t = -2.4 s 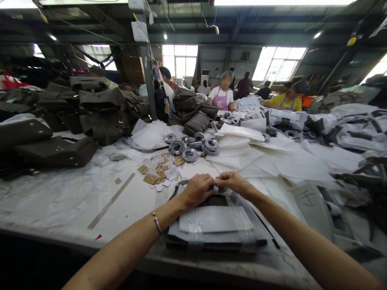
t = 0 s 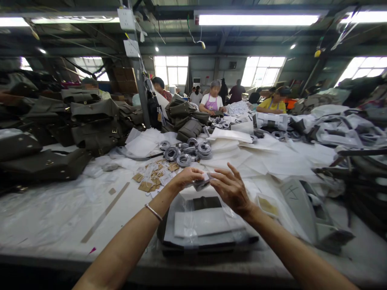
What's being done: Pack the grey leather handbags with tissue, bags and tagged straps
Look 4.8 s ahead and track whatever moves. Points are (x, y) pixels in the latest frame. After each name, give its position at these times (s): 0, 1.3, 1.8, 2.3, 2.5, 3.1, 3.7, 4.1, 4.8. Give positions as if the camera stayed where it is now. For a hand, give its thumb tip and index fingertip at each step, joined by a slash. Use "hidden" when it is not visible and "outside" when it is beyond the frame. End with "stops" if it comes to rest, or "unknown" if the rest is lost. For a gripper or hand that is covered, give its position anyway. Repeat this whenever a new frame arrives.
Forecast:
coiled grey strap in plastic: (201, 183) (201, 178) (204, 180) (205, 179) (206, 180) (198, 184) (214, 184) (213, 188) (211, 183)
left hand: (206, 179)/(205, 178) (202, 176)/(202, 173) (202, 181)/(203, 175) (204, 182)/(203, 175) (203, 183)/(203, 176) (201, 179)/(203, 176) (162, 175)/(163, 172) (142, 189)/(140, 186) (164, 183)/(163, 181)
right hand: (215, 183)/(210, 184) (351, 253)/(350, 262) (204, 188)/(207, 168) (203, 179)/(210, 173) (204, 179)/(212, 172) (207, 177)/(200, 172) (212, 179)/(208, 170) (213, 180)/(206, 170) (172, 255)/(160, 228)

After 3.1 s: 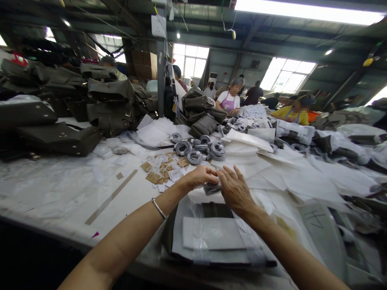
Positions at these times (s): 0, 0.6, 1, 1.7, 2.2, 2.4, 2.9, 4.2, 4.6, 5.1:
grey leather handbag wrapped in tissue: (215, 231) (215, 231) (215, 231) (217, 232) (222, 233) (220, 234) stops
coiled grey strap in plastic: (212, 188) (224, 189) (222, 192) (216, 186) stops
brown hang tag with string: hidden hidden hidden (168, 172) (167, 171) (172, 172) (187, 201) (191, 207) hidden hidden
left hand: (218, 183)/(220, 180) (172, 169)/(174, 166) (149, 179)/(148, 176) (172, 177)/(172, 176) (167, 171)/(162, 171) (168, 171)/(164, 170) (166, 165)/(164, 167) (209, 190)/(209, 203) (184, 185)/(186, 186) (189, 191)/(192, 185)
right hand: (224, 182)/(216, 175) (224, 183)/(220, 173) (224, 184)/(217, 172) (179, 262)/(168, 228) (186, 255)/(180, 232) (192, 194)/(191, 186) (193, 194)/(191, 195) (225, 193)/(222, 193) (208, 188)/(207, 192) (191, 195)/(191, 196)

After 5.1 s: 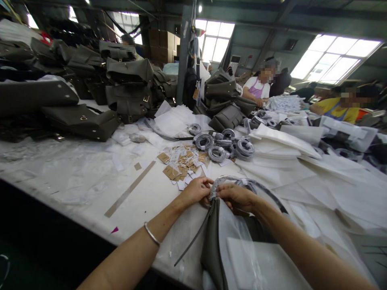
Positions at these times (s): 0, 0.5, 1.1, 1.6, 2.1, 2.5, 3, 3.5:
brown hang tag with string: hidden hidden (221, 198) (210, 192) (210, 190) (206, 181) (213, 211) (214, 212)
left hand: (214, 193)/(216, 186) (210, 191)/(209, 192) (207, 179)/(205, 183) (209, 179)/(208, 182) (213, 186)/(217, 183) (206, 177)/(203, 181) (220, 204)/(212, 204) (220, 210)/(219, 212)
right hand: (215, 198)/(215, 199) (216, 198)/(217, 198) (229, 202)/(232, 205) (208, 187)/(210, 191) (208, 185)/(213, 185) (210, 185)/(212, 182) (237, 186)/(235, 181) outside

